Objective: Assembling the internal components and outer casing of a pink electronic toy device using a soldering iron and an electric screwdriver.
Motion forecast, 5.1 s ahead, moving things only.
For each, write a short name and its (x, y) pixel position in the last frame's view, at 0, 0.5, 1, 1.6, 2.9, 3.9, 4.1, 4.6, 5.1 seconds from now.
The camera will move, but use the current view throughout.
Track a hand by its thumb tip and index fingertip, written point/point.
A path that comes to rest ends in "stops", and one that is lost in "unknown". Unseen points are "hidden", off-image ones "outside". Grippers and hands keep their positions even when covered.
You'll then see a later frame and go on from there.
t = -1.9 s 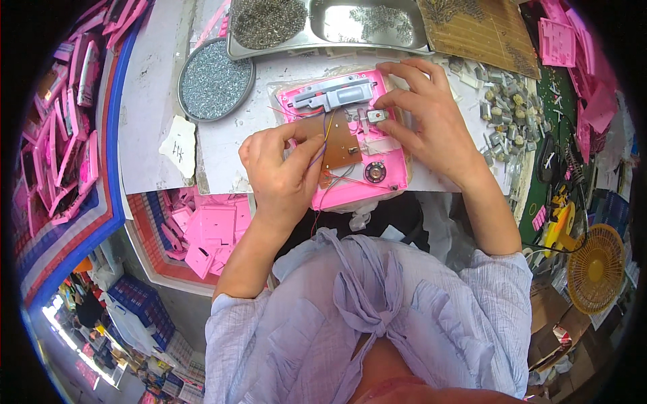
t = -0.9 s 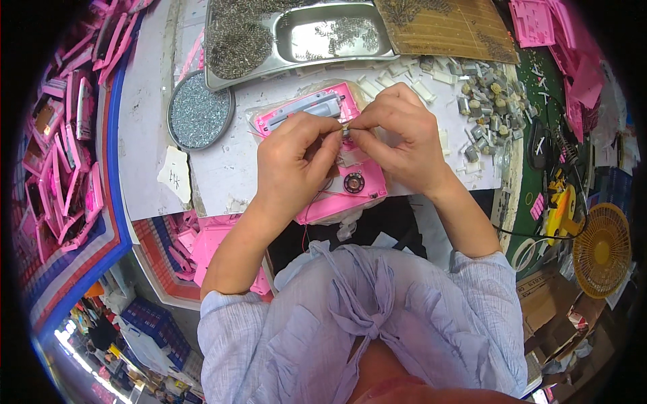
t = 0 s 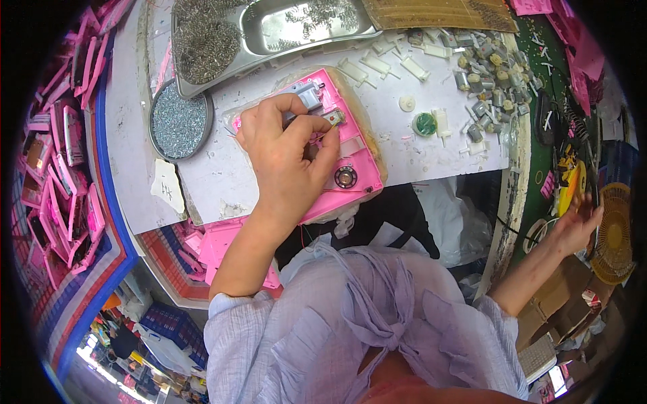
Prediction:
black soldering iron: (588, 194) (441, 166) (424, 164) (425, 165) (411, 155) (437, 146) (432, 141) (391, 118) (331, 95)
pink toy base with circuit board: (342, 154) (342, 154) (342, 154) (342, 154) (342, 154) (308, 148) (300, 155) stops
yellow wire: (323, 131) (323, 135) (325, 132) (325, 132) hidden (301, 130) stops
red and blue wires: hidden hidden hidden hidden hidden (261, 140) (271, 142) (273, 138) (292, 121)
left hand: (329, 133)/(324, 129) (324, 135)/(320, 129) (324, 136)/(320, 129) (326, 135)/(320, 129) (327, 128)/(322, 124) (262, 167)/(245, 144) (256, 163)/(249, 154) (286, 134)/(278, 128) (291, 134)/(289, 130)
right hand: (600, 212)/(598, 195) (426, 178)/(439, 156) (411, 176)/(423, 152) (409, 176)/(422, 152) (398, 165)/(409, 141) (427, 157)/(441, 134) (425, 151)/(439, 129) (362, 144)/(375, 95) (303, 121)/(292, 80)

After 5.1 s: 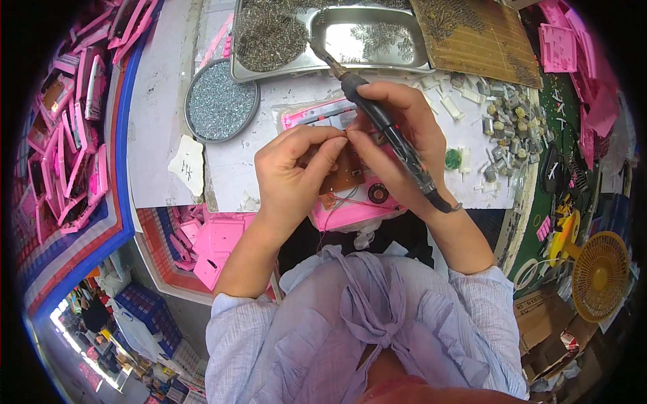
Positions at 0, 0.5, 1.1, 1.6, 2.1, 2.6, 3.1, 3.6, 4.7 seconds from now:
black soldering iron: (376, 115) (371, 144) (432, 172) (420, 182) (414, 182) (424, 180) (424, 177) (422, 175) (420, 174)
red and blue wires: (344, 131) (340, 137) (342, 134) (341, 134) (341, 135) (341, 134) (340, 133) (333, 139) (332, 140)
left hand: (339, 143)/(338, 139) (328, 149)/(323, 146) (333, 143)/(326, 138) (330, 142)/(325, 139) (329, 142)/(324, 141) (329, 142)/(324, 141) (329, 140)/(322, 140) (326, 136)/(315, 135) (326, 135)/(315, 135)
right hand: (357, 133)/(361, 95) (360, 155)/(360, 132) (418, 174)/(432, 158) (411, 178)/(416, 166) (406, 181)/(412, 169) (415, 179)/(421, 167) (415, 172)/(418, 162) (414, 171)/(413, 159) (409, 171)/(410, 156)

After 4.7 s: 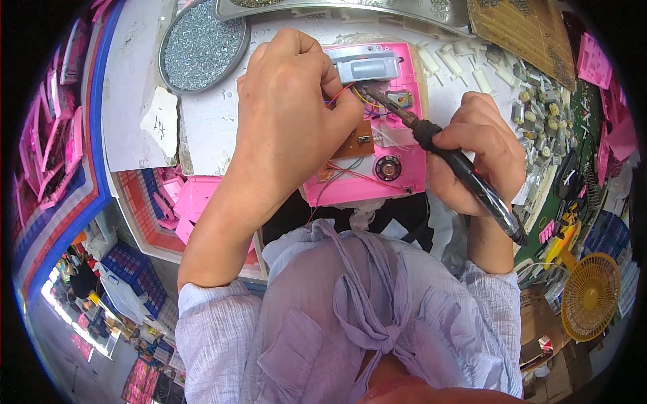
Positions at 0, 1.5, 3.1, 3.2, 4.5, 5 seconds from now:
black soldering iron: (447, 155) (493, 172) (423, 112) (423, 112) (480, 203) (478, 204)
red and blue wires: (338, 95) (315, 89) stops
grey speaker wires: (338, 175) (338, 175) (377, 118) (378, 119) (379, 150) (381, 153)
left hand: (330, 88)/(316, 86) (333, 100)/(325, 76) (377, 129)/(371, 120) (376, 130)/(370, 121) (370, 150)/(375, 141) (374, 153)/(381, 145)
right hand: (432, 147)/(441, 131) (477, 169)/(504, 155) (398, 120)/(419, 87) (399, 120)/(417, 88) (471, 207)/(480, 187) (461, 203)/(470, 190)

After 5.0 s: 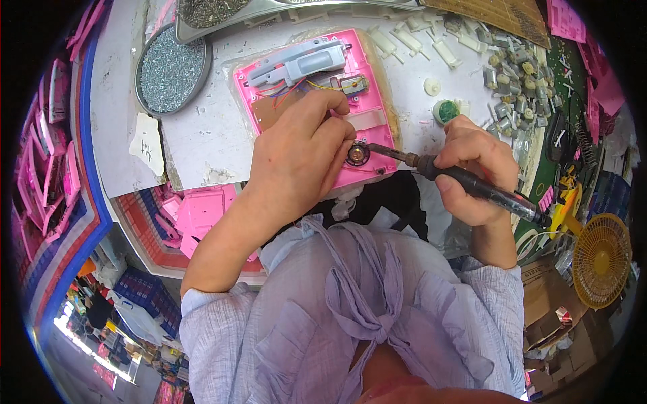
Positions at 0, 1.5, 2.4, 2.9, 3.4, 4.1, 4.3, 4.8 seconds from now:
black soldering iron: (455, 176) (468, 181) (465, 179) (589, 218) (595, 199) (594, 166) stops
grey speaker wires: (354, 141) (353, 139) (353, 138) hidden hidden (333, 132) hidden hidden
left hand: (343, 142)/(346, 132) (338, 149)/(350, 136) (335, 150)/(350, 137) (328, 144)/(336, 136) (319, 148)/(334, 134) (318, 138)/(326, 119) (326, 107)/(333, 85) (333, 113)/(334, 95)
right hand: (438, 178)/(443, 162) (445, 184)/(453, 165) (441, 184)/(447, 164) (591, 226)/(594, 219) (591, 180)/(589, 175) (361, 163)/(371, 155) (373, 126)/(390, 116) (370, 88)/(382, 84)

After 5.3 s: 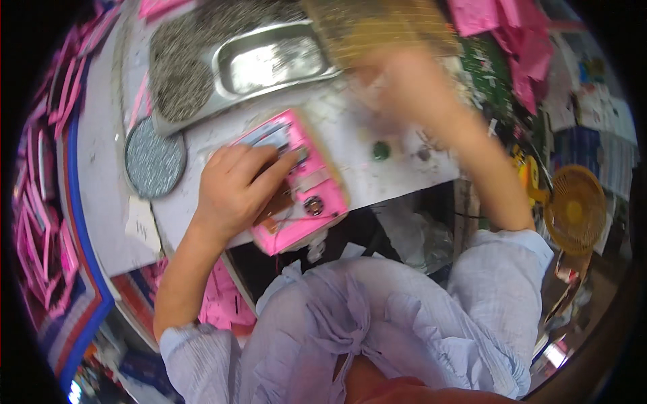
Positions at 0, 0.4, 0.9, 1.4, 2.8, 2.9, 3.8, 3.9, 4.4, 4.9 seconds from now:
pink toy base with circuit board: (289, 186) (289, 186) (289, 186) (289, 186) (305, 239) (304, 240) (303, 235) (300, 235) hidden hidden
pink back cover: (473, 15) (488, 11) (534, 75) (348, 213) (282, 189) (278, 189) (279, 186) (276, 186) (277, 185) (284, 179)
left hand: (278, 185)/(286, 158) (288, 177)/(310, 155) (297, 149)/(310, 134) (277, 167)/(278, 94) (263, 202)/(235, 174) (258, 203)/(230, 176) (264, 211)/(238, 180) (262, 214)/(238, 183) (267, 242)/(249, 238) (220, 202)/(217, 199)
right hand: (366, 89)/(364, 78) (471, 22)/(481, 21) (543, 70)/(542, 63) (457, 111)/(399, 89) (332, 188)/(317, 140) (331, 189)/(312, 144) (329, 201)/(311, 157) (330, 212)/(313, 158) (333, 215)/(312, 152) (341, 214)/(324, 163)

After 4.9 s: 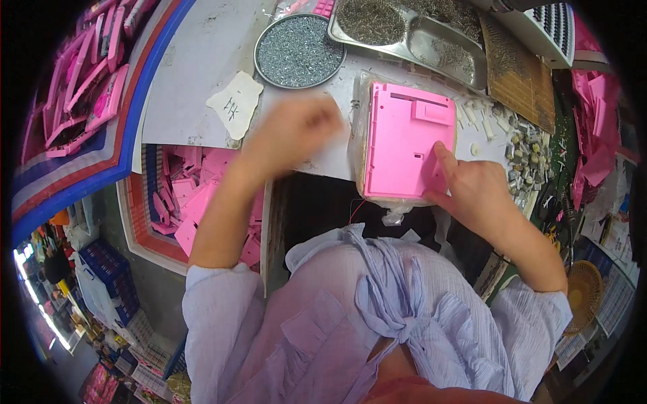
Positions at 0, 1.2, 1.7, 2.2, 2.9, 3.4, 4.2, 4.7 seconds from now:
left hand: (339, 133)/(331, 130) (268, 55)/(256, 61) (379, 108)/(359, 109) (421, 190)/(414, 190) (408, 213)/(408, 216) (365, 105)/(352, 106) (367, 101)/(356, 99) (300, 59)/(288, 58)
right hand: (435, 196)/(442, 148) (340, 21)/(340, 13) (467, 116)/(465, 110) (433, 193)/(445, 184) (419, 219)/(432, 207) (469, 132)/(461, 119) (440, 96)/(439, 89) (435, 100)/(438, 89)

